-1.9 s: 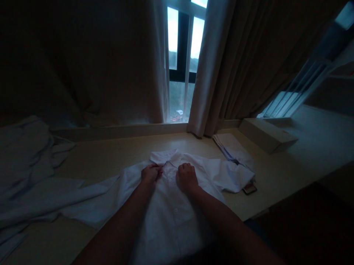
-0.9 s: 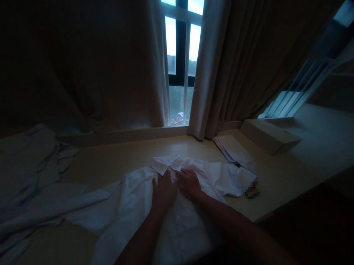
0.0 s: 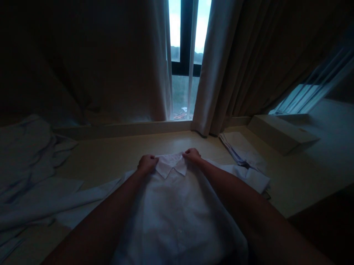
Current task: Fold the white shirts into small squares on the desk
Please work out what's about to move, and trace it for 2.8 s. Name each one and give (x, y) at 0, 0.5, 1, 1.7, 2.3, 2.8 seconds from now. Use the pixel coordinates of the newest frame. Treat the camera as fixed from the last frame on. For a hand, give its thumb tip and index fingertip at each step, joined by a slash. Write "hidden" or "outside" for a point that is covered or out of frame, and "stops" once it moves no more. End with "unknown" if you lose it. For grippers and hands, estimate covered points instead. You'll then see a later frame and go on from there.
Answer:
left hand: (157, 159)/(156, 162) (159, 162)/(158, 160) (170, 183)/(171, 180) (171, 183)/(172, 174) stops
right hand: (184, 154)/(185, 156) (189, 160)/(187, 160) (181, 179)/(177, 174) (181, 181)/(175, 172) (183, 179)/(182, 176) (180, 179)/(179, 169)

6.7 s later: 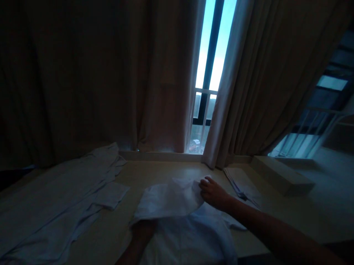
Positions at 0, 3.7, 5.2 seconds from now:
left hand: (154, 218)/(153, 208) (155, 228)/(157, 229) (132, 228)/(135, 224)
right hand: (202, 195)/(202, 199) (219, 208)/(219, 198) unknown

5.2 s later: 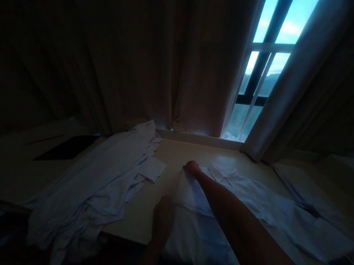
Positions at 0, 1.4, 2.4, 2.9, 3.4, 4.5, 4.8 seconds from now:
white collared long-sleeve shirt: (218, 217) (220, 218) (225, 217) (228, 218) (224, 218) (226, 213) (223, 211)
left hand: (171, 205)/(173, 202) (178, 203)/(178, 196) (184, 205)/(180, 195) (184, 206)/(181, 196) (184, 204)/(178, 193) (182, 202)/(175, 192) (181, 202)/(175, 191)

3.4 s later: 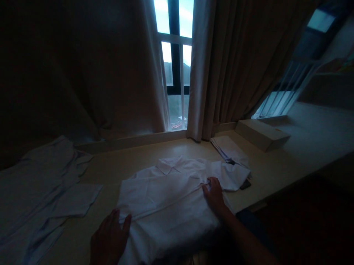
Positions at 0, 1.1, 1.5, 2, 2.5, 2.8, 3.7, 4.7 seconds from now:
white collared long-sleeve shirt: (174, 206) (176, 200) (174, 200) (176, 200) stops
right hand: (207, 186)/(208, 179) (211, 179)/(210, 182) (205, 184)/(208, 182) (208, 182)/(210, 174) (210, 183)/(209, 173) (207, 188)/(208, 178) (210, 185)/(204, 182) (216, 185)/(212, 182)

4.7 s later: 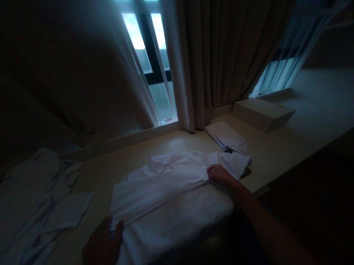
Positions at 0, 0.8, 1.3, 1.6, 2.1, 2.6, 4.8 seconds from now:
white collared long-sleeve shirt: (171, 200) (171, 201) (171, 202) (169, 198) (165, 194) (166, 193) (156, 201)
right hand: (211, 178)/(207, 175) (210, 182)/(210, 180) (189, 188)/(187, 175) (187, 192)/(187, 177) (187, 179)/(188, 167) (235, 156)/(235, 153) (201, 177)/(195, 168)

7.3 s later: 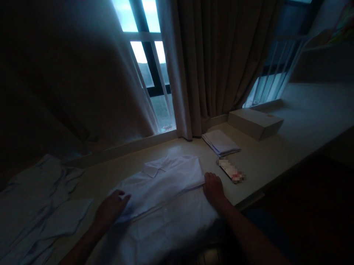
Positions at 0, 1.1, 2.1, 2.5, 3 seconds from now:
white collared long-sleeve shirt: (163, 204) (168, 193) (166, 195) (168, 200) (165, 207)
right hand: (209, 181)/(206, 179) (214, 181)/(211, 178) (199, 187)/(203, 176) (201, 186)/(205, 175) (194, 179)/(196, 169)

